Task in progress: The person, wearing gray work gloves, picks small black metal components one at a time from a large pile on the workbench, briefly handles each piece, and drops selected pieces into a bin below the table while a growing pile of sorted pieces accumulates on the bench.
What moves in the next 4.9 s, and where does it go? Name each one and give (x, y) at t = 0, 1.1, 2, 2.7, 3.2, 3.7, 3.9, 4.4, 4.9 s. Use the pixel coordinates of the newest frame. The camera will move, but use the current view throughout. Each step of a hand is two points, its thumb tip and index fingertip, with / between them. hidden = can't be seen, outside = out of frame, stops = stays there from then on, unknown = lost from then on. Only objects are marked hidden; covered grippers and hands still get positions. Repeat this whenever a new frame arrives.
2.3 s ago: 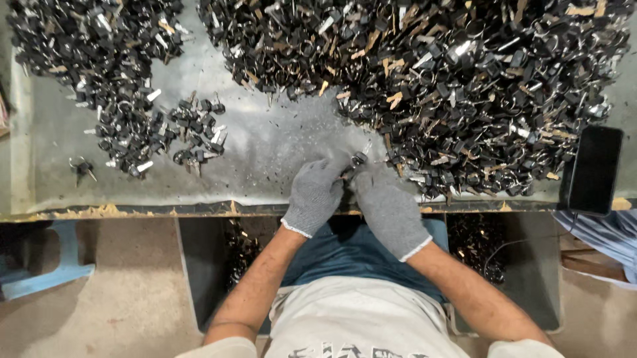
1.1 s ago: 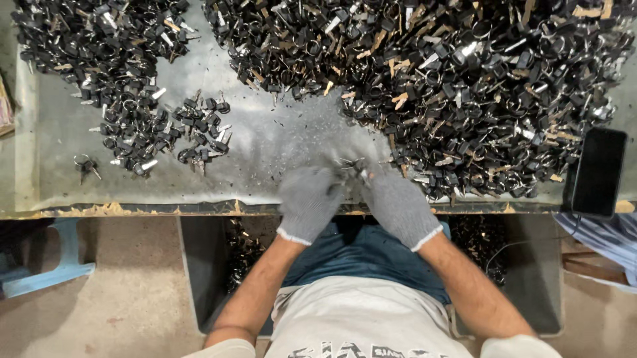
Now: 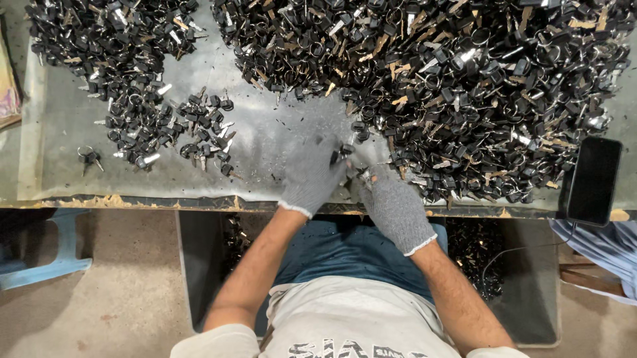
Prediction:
small metal hand tool: (365, 176) (357, 179) (357, 176) (357, 175) (356, 177) (355, 178) (355, 180) (340, 196) (346, 193)
black-headed keys on a ring: (344, 152) (351, 165) (354, 168) (353, 165) (356, 172) (358, 167) (356, 166) (356, 172) (351, 168)
left hand: (345, 164)/(336, 148) (341, 182)/(340, 172) (342, 182)/(342, 171) (341, 184)/(339, 167) (340, 183)/(346, 174) (344, 182)/(351, 172) (340, 181)/(345, 156) (344, 166)/(353, 135) (340, 184)/(342, 170)
right hand: (363, 188)/(376, 174) (359, 196)/(368, 179) (362, 188)/(371, 176) (357, 186)/(368, 183) (365, 195)/(370, 190) (357, 193)/(368, 188) (354, 189)/(364, 187) (343, 211)/(349, 200) (364, 186)/(372, 175)

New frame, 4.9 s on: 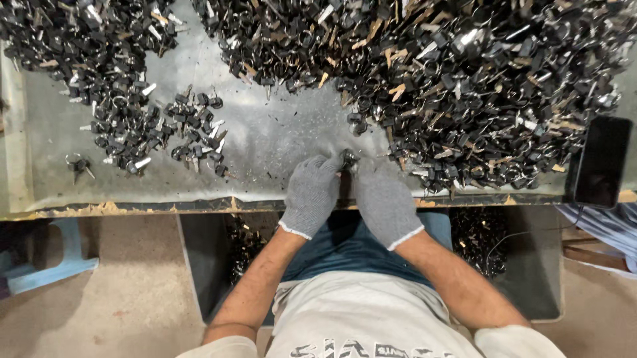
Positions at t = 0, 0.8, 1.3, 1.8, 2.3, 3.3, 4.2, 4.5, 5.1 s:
small metal hand tool: (344, 186) (354, 180) (360, 173) (363, 175) (361, 174) (359, 169) hidden hidden hidden
black-headed keys on a ring: (348, 159) (352, 166) (254, 145) hidden hidden hidden hidden hidden hidden
black-headed keys on a ring: (357, 123) (357, 123) (357, 123) (353, 120) (355, 158) (349, 160) (353, 154) (349, 152) (355, 156)
left hand: (338, 177)/(339, 162) (342, 188)/(338, 184) (331, 166)/(326, 152) (350, 142)/(350, 116) (351, 158)/(351, 152) (341, 174)/(340, 162) stops
right hand: (363, 177)/(370, 165) (356, 188)/(364, 180) (360, 180)/(369, 164) (364, 188)/(373, 161) (362, 193)/(367, 161) (357, 186)/(367, 169) (368, 177)/(374, 154) (358, 180)/(363, 158) (364, 175)/(368, 168)

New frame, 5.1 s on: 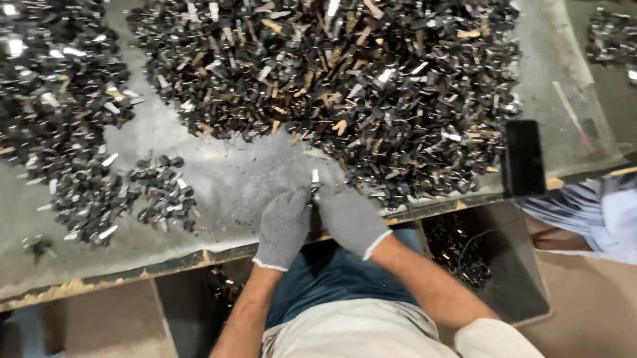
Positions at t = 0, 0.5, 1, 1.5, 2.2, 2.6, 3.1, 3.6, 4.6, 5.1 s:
small metal hand tool: hidden hidden (317, 206) (324, 202) (333, 198) (319, 201) stops
black-headed keys on a ring: (315, 190) (313, 189) (313, 185) (306, 198) (318, 192) (309, 194) (310, 194) (311, 192) (314, 203) (178, 232)
left hand: (307, 206)/(305, 196) (308, 207)/(303, 196) (302, 211)/(305, 196) (309, 217)/(304, 216) (310, 201)/(308, 187) (307, 212)/(304, 195) (308, 214)/(305, 202) (302, 212)/(298, 190) (308, 218)/(305, 211) (295, 133)/(291, 117)
right hand: (327, 206)/(330, 199) (333, 208)/(339, 199) (320, 221)/(322, 207) (330, 221)/(333, 195) (334, 213)/(338, 208) (331, 211)/(336, 198) (328, 211)/(336, 204) (325, 213)/(329, 204) (342, 212)/(346, 199) (323, 214)/(332, 197)

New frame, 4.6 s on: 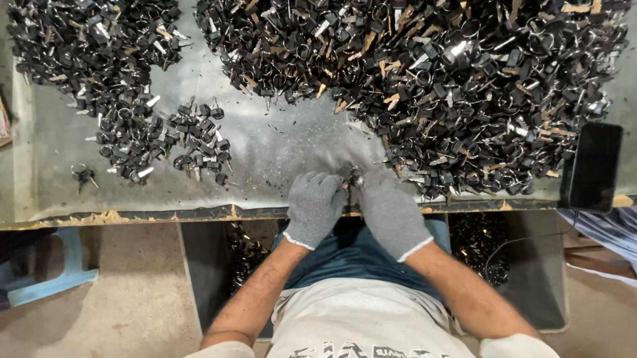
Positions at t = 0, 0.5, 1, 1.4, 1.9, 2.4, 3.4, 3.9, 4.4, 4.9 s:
black-headed keys on a ring: (351, 177) (214, 183) stops
black-headed keys on a ring: hidden (344, 100) (353, 171) (350, 167) (353, 168) (354, 171) (353, 165) (361, 167) (354, 162) (350, 166)
left hand: (341, 191)/(339, 184) (344, 100)/(343, 81) (341, 175)/(347, 152) (340, 182)/(340, 167) (340, 181)/(342, 170) (341, 184)/(342, 169) (343, 182)/(345, 170) (341, 184)/(346, 163) (356, 156)/(343, 147) (342, 178)/(338, 164)
right hand: (376, 191)/(382, 179) (356, 189)/(368, 174) (363, 186)/(372, 165) (358, 189)/(374, 169) (373, 192)/(375, 182) (363, 193)/(371, 169) (367, 184)/(378, 173) (355, 193)/(366, 179) (367, 198)/(375, 158) (355, 190)/(368, 154)

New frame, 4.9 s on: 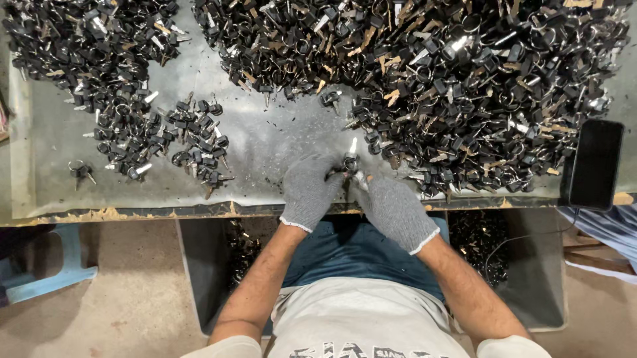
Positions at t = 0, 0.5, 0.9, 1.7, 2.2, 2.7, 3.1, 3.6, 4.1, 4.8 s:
left hand: (341, 175)/(338, 161) (340, 178)/(343, 166) (344, 178)/(344, 170) (335, 181)/(337, 159) (334, 177)/(343, 161) (337, 177)/(338, 164) (339, 186)/(339, 181) (339, 181)/(336, 176) (337, 179)/(340, 167) (329, 177)/(329, 166)
right hand: (354, 187)/(368, 151) (360, 184)/(360, 171) (363, 194)/(369, 163) (365, 186)/(367, 179) (351, 190)/(363, 174) (355, 179)/(357, 171) (362, 187)/(366, 175) (362, 188)/(370, 181) (367, 185)/(372, 169) (352, 184)/(361, 175)

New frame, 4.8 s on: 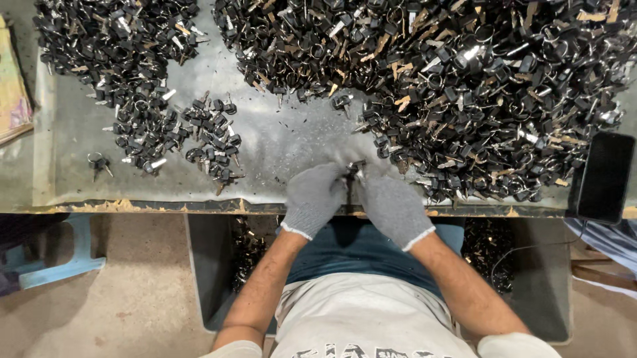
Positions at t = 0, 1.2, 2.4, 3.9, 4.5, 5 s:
small metal hand tool: (359, 175) (375, 174) (367, 180) hidden hidden hidden
black-headed keys on a ring: (341, 102) (369, 170) (362, 168) (362, 174) stops
left hand: (338, 179)/(338, 168) (358, 176)/(363, 158) (351, 184)/(354, 166) (350, 191)/(348, 185) stops
right hand: (361, 187)/(369, 178) (379, 192)/(384, 185) (373, 187)/(384, 168) (379, 188)/(388, 184) (370, 204)/(380, 190) (373, 196)/(382, 182)

